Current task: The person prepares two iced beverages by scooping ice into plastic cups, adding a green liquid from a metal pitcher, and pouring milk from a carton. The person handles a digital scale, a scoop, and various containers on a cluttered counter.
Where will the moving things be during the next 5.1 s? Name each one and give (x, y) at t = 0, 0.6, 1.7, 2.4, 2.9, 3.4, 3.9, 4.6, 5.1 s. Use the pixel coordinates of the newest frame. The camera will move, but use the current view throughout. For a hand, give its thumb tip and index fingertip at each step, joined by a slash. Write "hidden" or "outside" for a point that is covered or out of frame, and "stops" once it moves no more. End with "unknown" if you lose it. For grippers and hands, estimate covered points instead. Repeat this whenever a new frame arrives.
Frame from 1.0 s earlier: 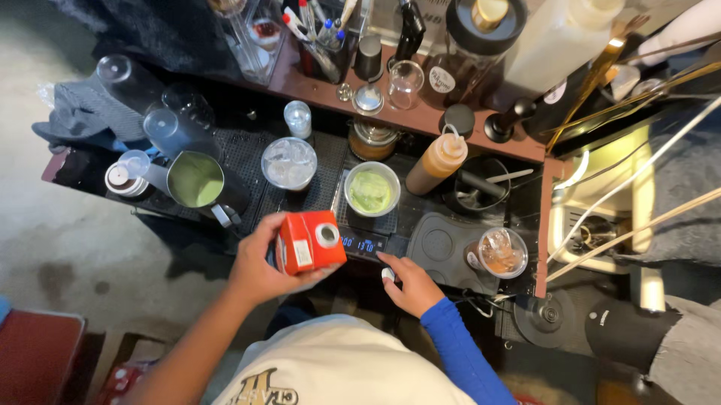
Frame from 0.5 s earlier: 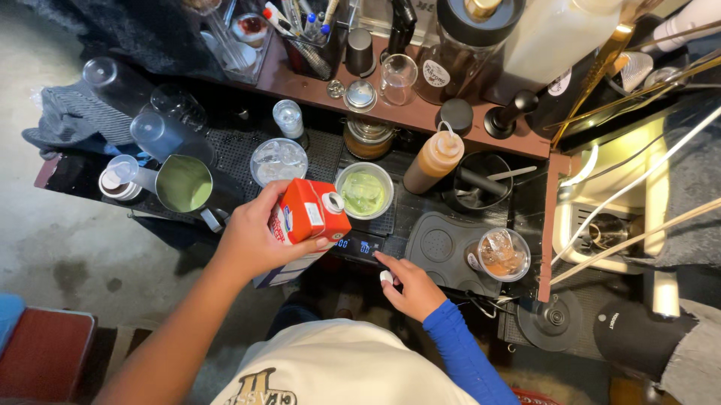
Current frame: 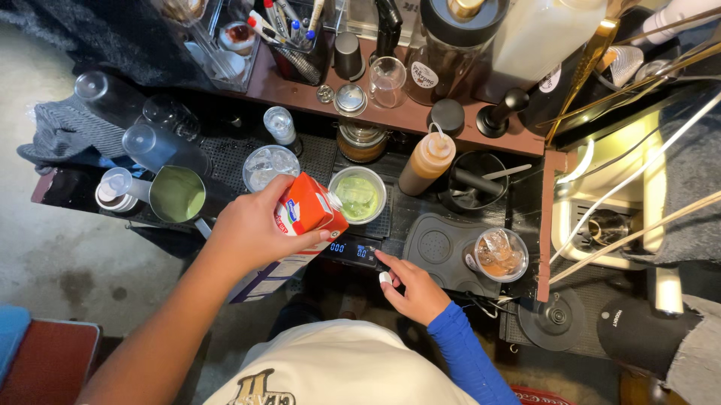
red milk carton: (291, 231) (291, 228) (291, 226) (289, 228) (294, 224) (290, 225) (194, 284) (110, 279) (44, 286)
plastic cup of iced green drink: (357, 197) (357, 197) (357, 197) (357, 197) (357, 197) (357, 197) (357, 197) (328, 196) (152, 128)
small white carton cap: (385, 278) (386, 277) (391, 278) (391, 278) (389, 278) (413, 253) (394, 241) (377, 242) (377, 242)
left hand: (328, 241)/(298, 182) (329, 231)/(296, 180) (331, 230)/(297, 174) (328, 230)/(295, 172) (332, 225)/(299, 173) (303, 251)/(274, 189) (210, 311)/(168, 251) (124, 314)/(86, 246) (63, 316)/(17, 259)
right hand: (384, 287)/(377, 250) (386, 287)/(377, 249) (390, 287)/(382, 249) (389, 287)/(381, 250) (387, 287)/(381, 249) (408, 258)/(414, 246) (391, 245)/(396, 233) (320, 225)/(327, 159) (139, 176)/(120, 81)

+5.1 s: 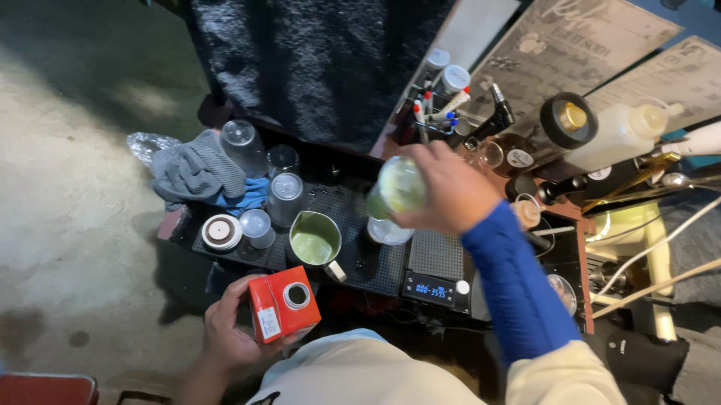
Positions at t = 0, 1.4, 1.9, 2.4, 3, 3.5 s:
red milk carton: (283, 305) (359, 301) (435, 280) (458, 265) (441, 260) (437, 261)
plastic cup of iced green drink: (397, 188) (345, 191) stops
clear plastic cup of ice: (390, 230) (437, 235) (466, 253) (477, 251) stops
left hand: (298, 334)/(261, 278) (366, 331)/(343, 269) (444, 309)/(424, 253) (471, 291)/(455, 237) (462, 276)/(440, 229) (461, 271)/(436, 228)
right hand: (403, 225)/(406, 157) (431, 254)/(454, 201) (459, 270)/(489, 229) (456, 320)/(452, 304) (470, 311)/(470, 296) (470, 312)/(471, 296)

